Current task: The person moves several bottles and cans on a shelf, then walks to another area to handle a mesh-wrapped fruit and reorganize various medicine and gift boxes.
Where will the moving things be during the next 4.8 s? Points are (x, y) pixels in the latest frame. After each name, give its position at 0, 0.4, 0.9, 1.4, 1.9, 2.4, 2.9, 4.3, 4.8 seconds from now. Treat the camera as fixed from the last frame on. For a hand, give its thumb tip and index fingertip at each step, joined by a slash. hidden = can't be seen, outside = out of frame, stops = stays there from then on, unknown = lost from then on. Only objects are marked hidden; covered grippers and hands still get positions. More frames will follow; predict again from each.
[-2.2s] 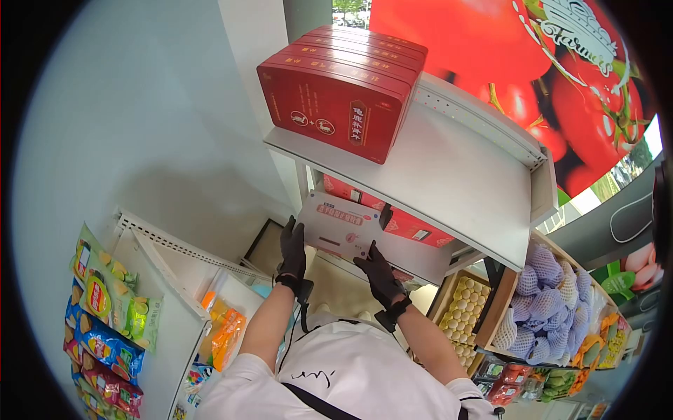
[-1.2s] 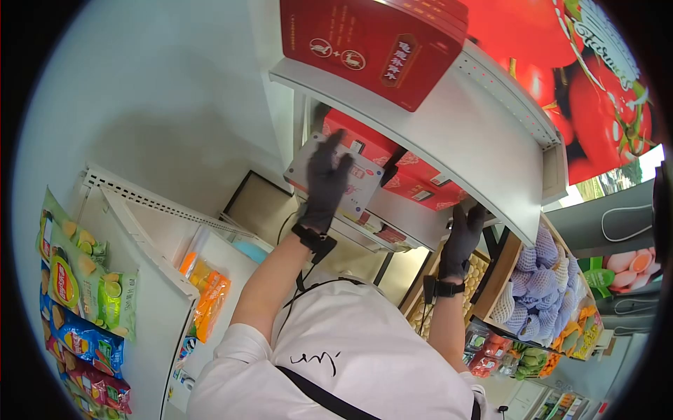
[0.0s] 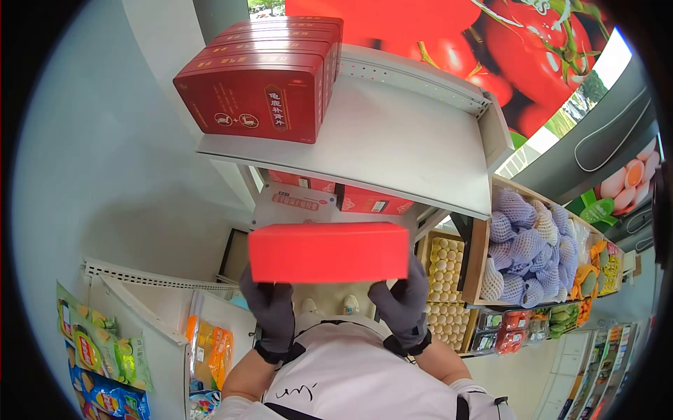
bright red gift box with floral corners: (328, 252) (469, 147) (460, 100) (450, 100) (445, 86) (445, 84) (451, 56) stops
bright red gift box with floral corners: (375, 203) (375, 203) (375, 203) (375, 203) (375, 203) (375, 203) (375, 203) (385, 235) (448, 232)
left hand: (284, 277)/(269, 259) (404, 212)/(381, 126) (427, 89)/(416, 63) (419, 94)/(406, 73) (409, 85)/(397, 73) (415, 94)/(409, 80) (356, 257)/(365, 237) (335, 244)/(331, 219) (362, 275)/(359, 243)
right hand: (375, 280)/(386, 253) (519, 208)/(537, 190) (519, 133)/(519, 116) (494, 135)/(501, 123) (495, 119)/(499, 103) (493, 121)/(495, 101) (404, 274)/(391, 254) (413, 278)/(423, 258) (487, 286)/(494, 280)

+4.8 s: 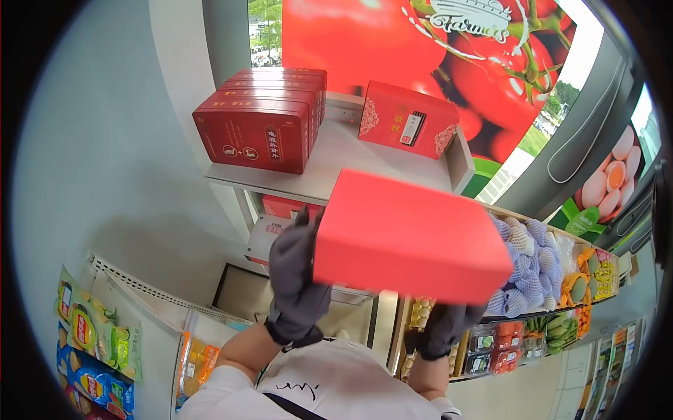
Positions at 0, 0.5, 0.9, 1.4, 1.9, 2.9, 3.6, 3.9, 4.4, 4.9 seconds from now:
bright red gift box with floral corners: (410, 237) (413, 145) (413, 136) stops
bright red gift box with floral corners: (284, 208) (284, 208) (284, 208) (284, 208) (284, 208) (275, 206) (323, 228) (355, 263) (418, 224) (423, 160)
left hand: (333, 261)/(327, 230) (371, 164)/(364, 124) (375, 162)/(363, 126) (356, 176)/(355, 142) (293, 225)/(294, 218) (261, 195)/(260, 194) (294, 247)/(289, 237) (311, 285)/(307, 266) (342, 258)/(342, 203) (369, 168)/(367, 144)
right hand: (455, 286)/(462, 281) (452, 164)/(460, 149) (437, 165)/(455, 144) (440, 194)/(445, 169) (334, 236)/(330, 228) (315, 220)/(317, 213) (357, 251)/(364, 233) (384, 301)/(393, 282) (450, 279)/(464, 270) (463, 182)/(467, 169)

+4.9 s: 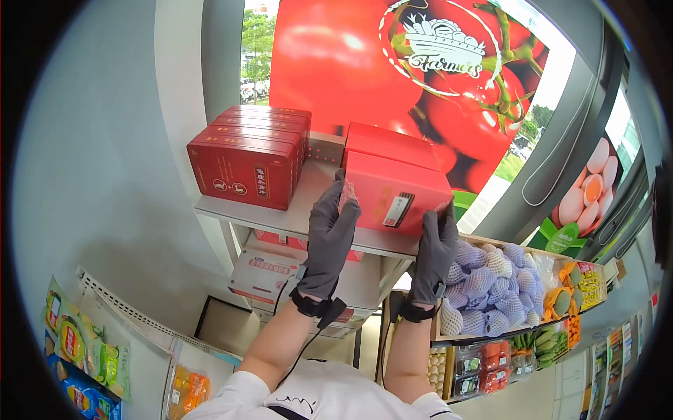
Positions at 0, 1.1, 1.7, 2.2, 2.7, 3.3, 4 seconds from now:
white flat medicine box with orange side: (265, 275) (265, 275) (265, 275) (265, 275) (265, 275) (262, 270) (281, 287)
left hand: (349, 205)/(348, 183) (354, 192)/(344, 170) (357, 187)/(353, 169) (316, 198)/(307, 169) (229, 278)/(231, 264) (226, 317)/(229, 308) (242, 322)/(245, 312)
right hand: (436, 214)/(440, 201) (420, 209)/(425, 194) (420, 203)/(421, 194) (431, 223)/(447, 203) (326, 298)/(317, 293) (291, 286)/(280, 299) (313, 314)/(304, 317)

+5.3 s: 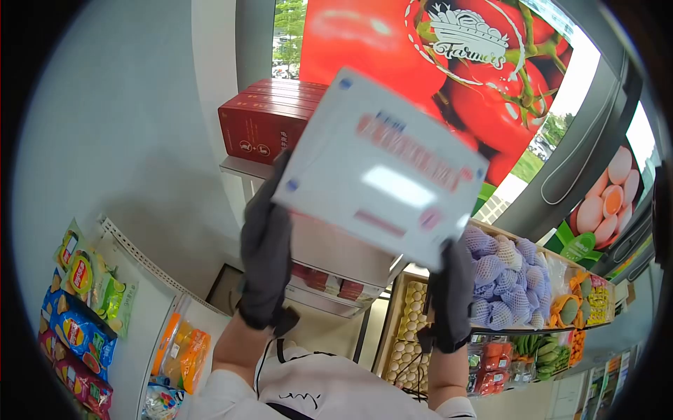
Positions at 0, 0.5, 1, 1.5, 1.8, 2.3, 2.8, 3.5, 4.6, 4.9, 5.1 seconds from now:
white flat medicine box with orange side: (381, 170) (429, 107) (416, 118) (409, 121) stops
left hand: (286, 209)/(278, 165) (367, 126)/(361, 99) (367, 124)/(362, 108) (215, 130)/(206, 110) (193, 140)/(197, 126) (282, 210)/(283, 210) (278, 182)/(274, 180) (276, 189)/(269, 185) (275, 195)/(264, 185) (268, 196)/(261, 189) (271, 200)/(269, 205)
right hand: (434, 256)/(437, 234) (478, 167)/(491, 144) (477, 155)/(484, 138) (441, 156)/(444, 117) (339, 196)/(330, 171) (371, 237)/(371, 227) (319, 211)/(316, 210) (324, 212)/(321, 206) (312, 203)/(317, 202) (315, 202)/(315, 201) (311, 213)/(311, 212)

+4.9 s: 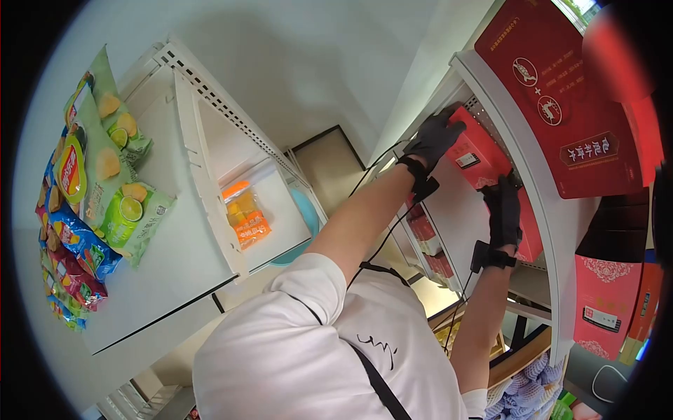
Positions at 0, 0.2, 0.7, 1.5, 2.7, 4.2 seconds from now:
bright red gift box with floral corners: (476, 150) (472, 150) (488, 226) (490, 241) (508, 254) (508, 254)
dark red medicine tin with animal emblems: (557, 105) (557, 105) (557, 105) (557, 105) (557, 105) (457, 202)
left hand: (460, 125)/(453, 105) (454, 125)/(445, 127) (480, 196)/(469, 192) (495, 208)/(495, 201) (400, 106)/(410, 72) (318, 125)/(354, 70)
right hand: (502, 180)/(499, 174) (487, 184)/(485, 179) (497, 252)/(503, 245) (506, 271)/(507, 268) (550, 346)/(545, 352) (488, 311)/(565, 283)

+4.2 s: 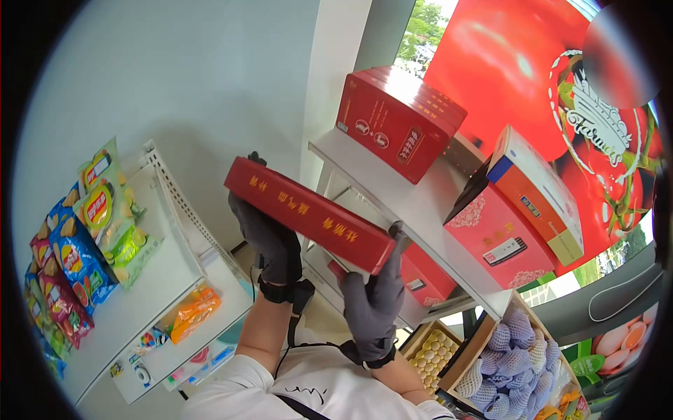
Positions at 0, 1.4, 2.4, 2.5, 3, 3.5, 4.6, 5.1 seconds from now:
dark red medicine tin with animal emblems: (309, 215) (371, 207) (376, 200) (377, 199) (375, 200) (367, 206) stops
dark red medicine tin with animal emblems: (391, 128) (391, 128) (391, 128) (391, 128) (391, 128) (391, 128) (395, 129) (334, 189)
left hand: (235, 189)/(247, 165) (347, 189)/(348, 181) (357, 193)/(352, 183) (358, 193)/(353, 182) (357, 197)/(350, 188) (307, 192)/(305, 181) (344, 90)/(341, 92) (274, 168)/(261, 148)
right hand: (361, 274)/(400, 229) (384, 220)/(390, 214) (379, 228)/(383, 228) (381, 228)/(383, 228) (378, 231)/(384, 227) (347, 243)/(344, 226) (414, 165)/(440, 149) (371, 267)/(409, 218)

